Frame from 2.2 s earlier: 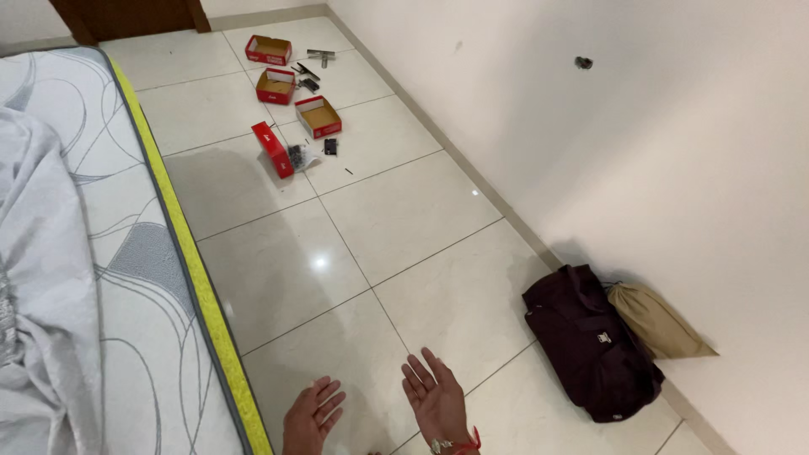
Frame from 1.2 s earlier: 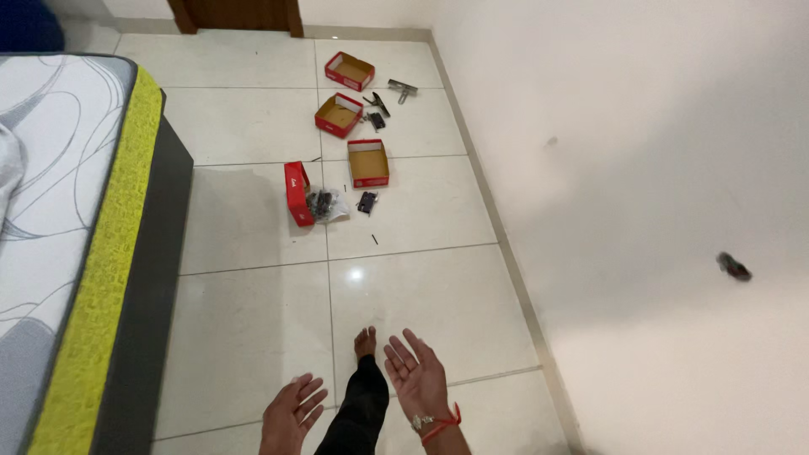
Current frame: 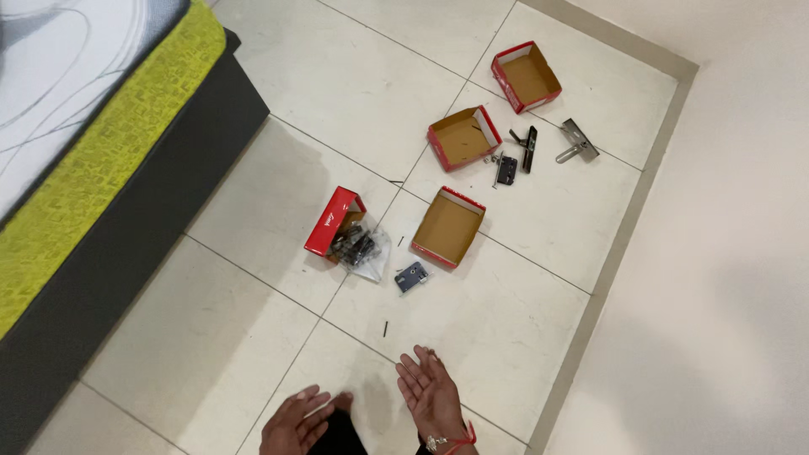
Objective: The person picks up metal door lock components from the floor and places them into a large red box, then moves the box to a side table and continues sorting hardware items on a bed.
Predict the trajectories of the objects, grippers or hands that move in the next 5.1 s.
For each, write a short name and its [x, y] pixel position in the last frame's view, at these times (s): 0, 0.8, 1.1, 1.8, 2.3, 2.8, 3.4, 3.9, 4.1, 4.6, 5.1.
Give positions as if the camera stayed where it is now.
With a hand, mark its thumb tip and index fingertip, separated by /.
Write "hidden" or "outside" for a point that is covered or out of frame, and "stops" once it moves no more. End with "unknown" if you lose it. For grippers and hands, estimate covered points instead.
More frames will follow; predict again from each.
deep red Link cardboard box: [336, 225] [336, 225] [336, 225] outside outside [309, 17] outside outside outside [276, 36] [285, 64]
shallow red mortise set box: [447, 227] outside outside outside outside stops
lock body in printed plastic wrap: [360, 248] [360, 248] [360, 248] [360, 248] outside outside outside outside outside outside outside
left hand: [299, 394]/[313, 394] [412, 78]/[414, 81] [400, 59]/[402, 60] [337, 19]/[335, 4] [288, 24]/[287, 18] [279, 55]/[276, 50] [233, 16]/outside [325, 44]/[333, 7] [314, 52]/[309, 6] [242, 64]/[234, 68] [251, 86]/[243, 95]
right hand: [434, 358]/[418, 350] [454, 65]/[454, 53] [451, 63]/[449, 63] [429, 51]/[428, 53] [391, 26]/[383, 11] [395, 22]/[384, 12] outside [360, 17]/[354, 10] [398, 28]/[393, 19] [411, 43]/[405, 34] [378, 29]/[367, 20]

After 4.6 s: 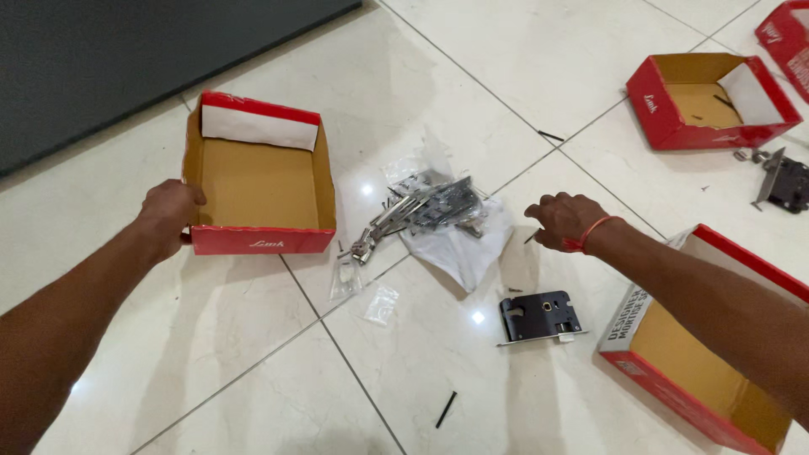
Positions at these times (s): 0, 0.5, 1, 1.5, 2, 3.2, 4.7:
deep red Link cardboard box: [260, 177] [283, 214] [272, 160] stops
lock body in printed plastic wrap: [445, 202] [469, 185] [521, 163] stops
metal lock cylinder: [363, 246] [363, 246] [363, 246] [365, 194] [400, 209] [380, 192] [374, 154]
clear plastic pouch with white tag: [367, 293] [367, 293] [367, 293] [367, 293] [367, 293] [367, 293] [392, 262]
steel strike plates: [402, 212] [402, 212] [420, 194] [424, 217] [433, 218] [497, 244] [497, 244]
left hand: [202, 196]/[198, 193] [223, 224]/[213, 229] [375, 201]/[388, 161] [367, 226]/[363, 190] [388, 225]/[391, 201] [383, 223]/[376, 192] [395, 222]/[385, 224]
right hand: [538, 239]/[532, 215] [483, 200]/[469, 176] [452, 215]/[427, 183] [455, 216]/[430, 208] [464, 216]/[455, 215] [409, 209]/[396, 196] [406, 228]/[400, 229]

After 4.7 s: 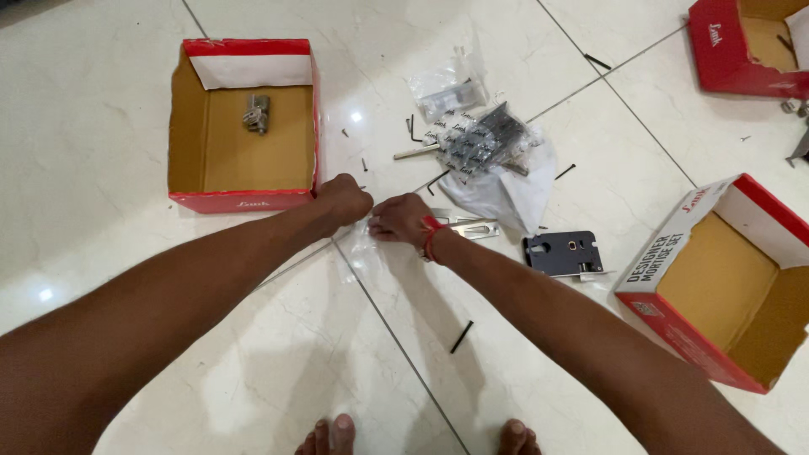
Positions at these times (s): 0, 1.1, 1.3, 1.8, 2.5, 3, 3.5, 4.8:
clear plastic pouch with white tag: [360, 243] [267, 88] [299, 100] stops
small screw: [364, 164] [364, 164] hidden hidden hidden [114, 229] hidden [291, 218]
left hand: [363, 202]/[354, 203] [325, 140]/[319, 139] [407, 177]/[400, 173] [439, 198]/[444, 180] [381, 210]/[369, 205] [152, 210]/[146, 215] [203, 162]/[213, 166] [445, 127]/[450, 155]
right hand: [376, 210]/[370, 210] [368, 160]/[368, 150] [424, 124]/[420, 118] [467, 177]/[454, 166] [382, 200]/[379, 198] [188, 223]/[166, 198] [260, 195]/[237, 164] [453, 159]/[462, 159]

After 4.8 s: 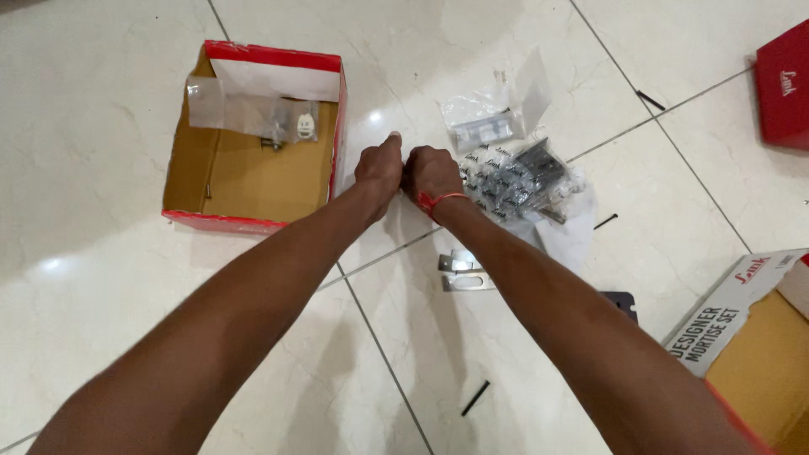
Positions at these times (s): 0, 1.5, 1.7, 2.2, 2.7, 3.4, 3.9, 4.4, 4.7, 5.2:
deep red Link cardboard box: [257, 142] [257, 142] [257, 142] [257, 142] [257, 142] [257, 142] [260, 221] [239, 120] [234, 86] [234, 86]
square metal spindle: [259, 233] [259, 233] [259, 233] [396, 233] [333, 229] [244, 223] [255, 230] [241, 150] [231, 88] [231, 88]
black Allen key: [384, 237] [384, 237] [384, 237] [384, 237] [384, 237] [384, 237] [384, 237] [384, 237] [384, 237] [383, 156]
small screw: hidden [102, 223] [228, 128] stops
left hand: [394, 135]/[400, 164] [160, 139]/[193, 155] [230, 136]/[265, 162] [382, 191]/[385, 209] [388, 187]/[407, 209] [242, 149]/[296, 176] [244, 161]/[273, 191] [279, 70]/[316, 97] [355, 118]/[372, 145] [355, 131]/[394, 151]
right hand: [399, 170]/[411, 171] [228, 175]/[226, 174] [306, 185]/[309, 182] [422, 232]/[410, 209] [424, 210]/[420, 205] [287, 215]/[275, 192] [295, 316]/[305, 277] [342, 159]/[333, 140] [414, 165]/[414, 158] [408, 152]/[408, 147]

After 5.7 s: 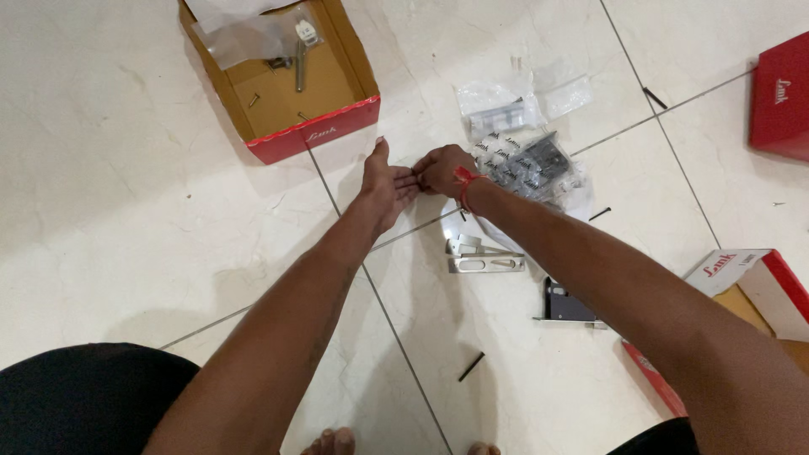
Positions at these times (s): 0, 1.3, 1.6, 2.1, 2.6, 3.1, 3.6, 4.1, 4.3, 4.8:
black Allen key: [416, 177] [414, 167] [414, 163] [373, 135] [314, 94] stops
black Allen key: [419, 202] [419, 202] [419, 202] [419, 202] [419, 202] [394, 186] [380, 155] hidden hidden hidden
left hand: [378, 140]/[410, 175] [378, 143]/[410, 175] [381, 129]/[412, 167] [330, 63]/[353, 103] [377, 146]/[384, 184] [382, 162]/[404, 195] [392, 112]/[409, 148] [368, 122]/[389, 144] [378, 138]/[400, 156] [372, 147]/[401, 167]
right hand: [424, 177]/[419, 173] [422, 178]/[418, 175] [428, 170]/[422, 166] [387, 119]/[381, 105] [429, 199]/[433, 204] [418, 201]/[416, 198] [423, 147]/[419, 152] [426, 145]/[423, 136] [415, 187]/[403, 158] [409, 172]/[402, 168]

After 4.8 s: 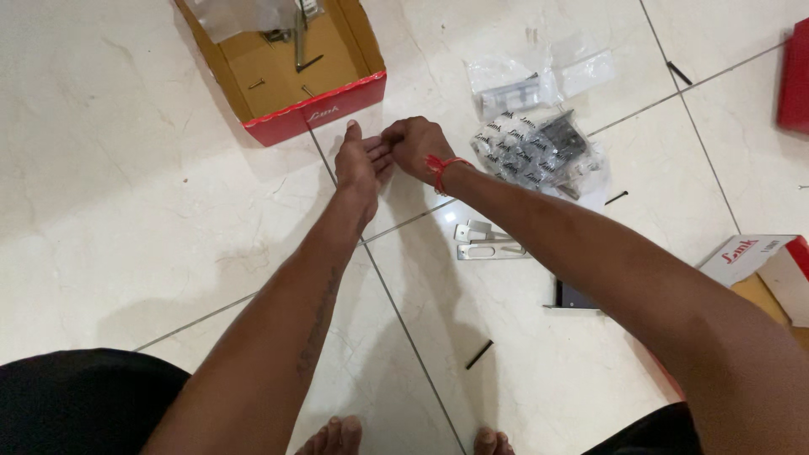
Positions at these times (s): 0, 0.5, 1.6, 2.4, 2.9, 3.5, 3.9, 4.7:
lock body in printed plastic wrap: [533, 150] [533, 150] [478, 103] [478, 131] [471, 150] [301, 147] [292, 152] hidden
left hand: [349, 120]/[382, 138] [313, 58]/[351, 103] [430, 118]/[438, 127] [433, 126]/[427, 127] [441, 136]/[431, 130] [266, 109]/[266, 100] [279, 113]/[272, 104] [326, 146]/[331, 133]
right hand: [392, 142]/[384, 139] [356, 84]/[347, 90] [498, 95]/[491, 87] [511, 128]/[528, 140] [496, 163]/[499, 165] [372, 75]/[373, 53] [353, 124]/[337, 121] [427, 115]/[429, 97]

